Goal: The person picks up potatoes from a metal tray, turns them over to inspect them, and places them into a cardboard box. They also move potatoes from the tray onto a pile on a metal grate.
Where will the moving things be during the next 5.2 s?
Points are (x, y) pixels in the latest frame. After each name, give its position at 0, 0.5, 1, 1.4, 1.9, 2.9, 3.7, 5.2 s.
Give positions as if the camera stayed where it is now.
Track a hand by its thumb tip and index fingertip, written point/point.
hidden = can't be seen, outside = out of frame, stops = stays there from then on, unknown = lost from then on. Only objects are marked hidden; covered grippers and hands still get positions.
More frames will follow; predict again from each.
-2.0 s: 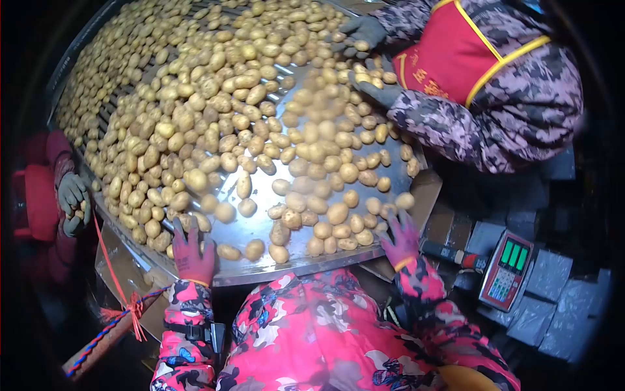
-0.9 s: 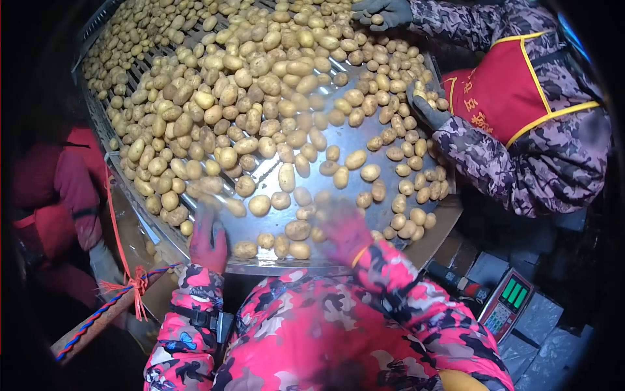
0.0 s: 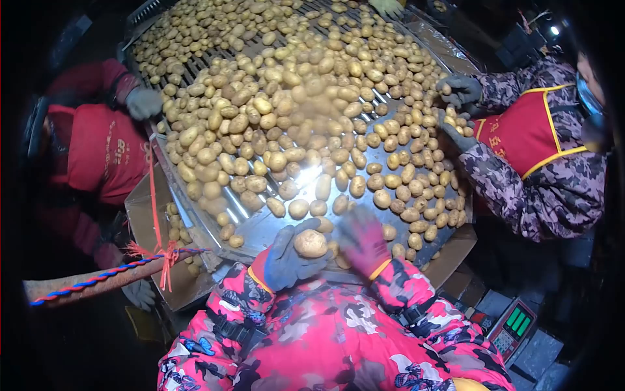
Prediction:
round pale potato: (311, 243) (260, 261) (217, 312) hidden hidden hidden hidden hidden
left hand: (301, 235)/(316, 229) (238, 266)/(248, 237) (215, 311)/(217, 306) (188, 308)/(198, 300) (296, 187)/(297, 172) (338, 161)/(333, 140) (279, 240)/(291, 222) (253, 281)/(255, 269)
right hand: (341, 241)/(343, 216) (361, 261)/(359, 242) (361, 263)/(358, 250) (363, 265)/(361, 250) (380, 261)/(389, 236) (382, 256)/(392, 234) (381, 258)/(390, 230) (379, 260)/(389, 236)

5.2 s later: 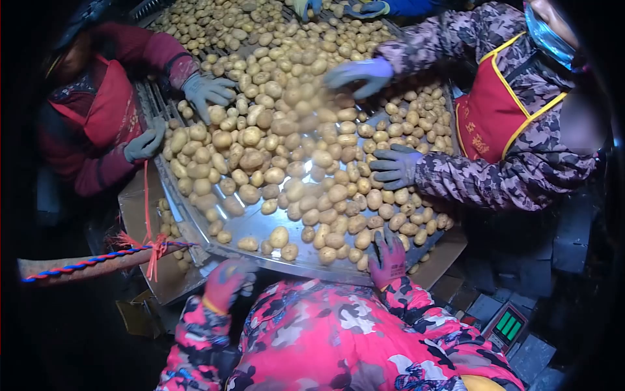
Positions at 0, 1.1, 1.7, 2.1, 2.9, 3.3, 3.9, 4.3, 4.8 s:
left hand: (240, 276)/(243, 266) (279, 257)/(272, 240) (262, 251)/(265, 230) (145, 278)/(154, 270) (187, 324)/(192, 318) (307, 278)/(314, 257) (257, 222)/(260, 195) (249, 233)/(244, 202) (251, 231)/(246, 203)
right hand: (370, 260)/(378, 234) (370, 259)/(380, 239) (368, 251)/(372, 228) (320, 250)/(309, 233) (363, 279)/(360, 256) (379, 293)/(381, 272) (408, 261)/(418, 246) (428, 264)/(443, 247) (407, 274)/(407, 258)

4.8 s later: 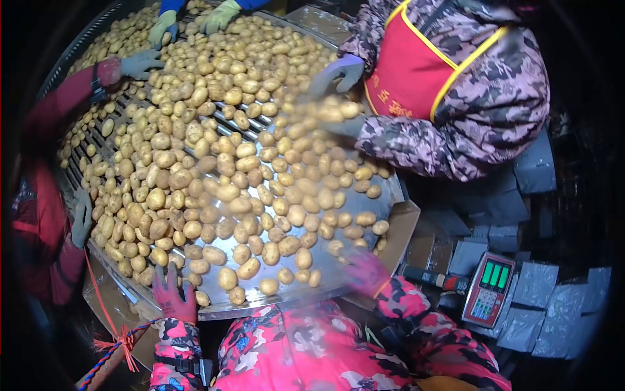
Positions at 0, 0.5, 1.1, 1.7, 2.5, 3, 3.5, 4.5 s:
handful of potatoes: hidden hidden hidden hidden (227, 292) (209, 322) (218, 315) (182, 361)
left hand: (188, 287)/(171, 265) (187, 286)/(171, 265) (187, 288)/(170, 267) (189, 287)/(174, 270) (208, 272)/(240, 264) (202, 305)/(214, 288) (196, 294)/(226, 289) (162, 360)/(169, 341)
right hand: (347, 274)/(342, 260) (334, 255)/(334, 227) (304, 257)/(307, 230) (286, 257)/(275, 229) (240, 247)/(230, 223) (228, 233)/(218, 214) (279, 220)/(277, 204) (270, 249)/(268, 228)

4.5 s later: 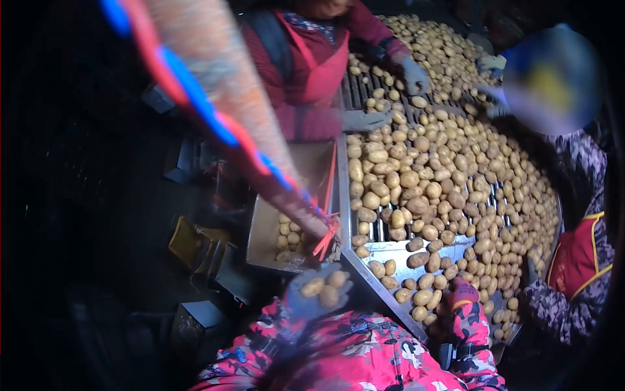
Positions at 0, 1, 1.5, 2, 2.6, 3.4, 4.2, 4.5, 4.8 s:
left hand: (315, 270)/(334, 266) (297, 278)/(308, 282) (320, 289)/(328, 288) (425, 200)/(426, 179) (438, 277)/(451, 269) (390, 250)/(398, 228) (388, 246)/(394, 229) stops
right hand: (441, 294)/(452, 282) (452, 283)/(459, 267) (461, 272)/(471, 258) (452, 334)/(469, 321) (455, 332)/(472, 320) (507, 276)/(516, 265) (518, 227)/(526, 228) (530, 214)/(531, 211) (506, 211)/(513, 207)

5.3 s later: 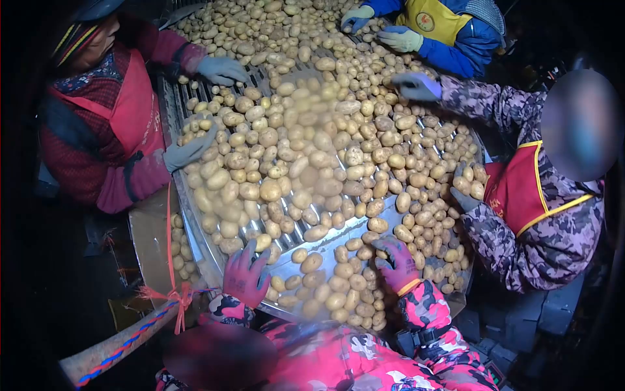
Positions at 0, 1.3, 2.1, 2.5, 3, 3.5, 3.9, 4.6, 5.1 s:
oval potato: hidden hidden (256, 223) (257, 300) hidden hidden hidden hidden hidden
left hand: (268, 277)/(266, 254) (125, 295)/(129, 281) (265, 232)/(250, 208) (244, 302)/(261, 286) (132, 340)/(136, 333) (251, 227)/(245, 209) (286, 184)/(267, 163) (276, 249)/(267, 229) (282, 223)/(273, 197)
right hand: (379, 260)/(378, 242) (350, 296)/(348, 282) (362, 307)/(365, 285) (363, 307)/(365, 289) (362, 309)/(366, 288) (388, 324)/(394, 304) stops

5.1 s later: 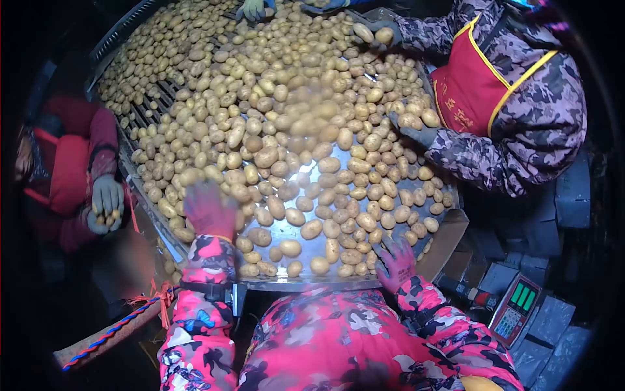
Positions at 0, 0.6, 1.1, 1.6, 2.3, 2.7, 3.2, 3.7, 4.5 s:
yellow potato: hidden hidden hidden hidden hidden hidden hidden (311, 124) (290, 280)
left hand: (229, 201)/(211, 179) (243, 251)/(227, 229) (239, 252)/(229, 233) (238, 250)/(229, 231) (237, 254)/(228, 233) (238, 254)/(229, 235) (239, 253)/(228, 232) (240, 255)/(228, 230) (315, 291)/(293, 241)
right hand: (379, 269)/(380, 251) (376, 269)/(376, 250) (379, 268)/(379, 250) (432, 269)/(449, 251) (399, 265)/(400, 244) (438, 166)/(444, 151) (430, 173)/(438, 160) (310, 136)/(309, 116) (294, 295)/(278, 262)

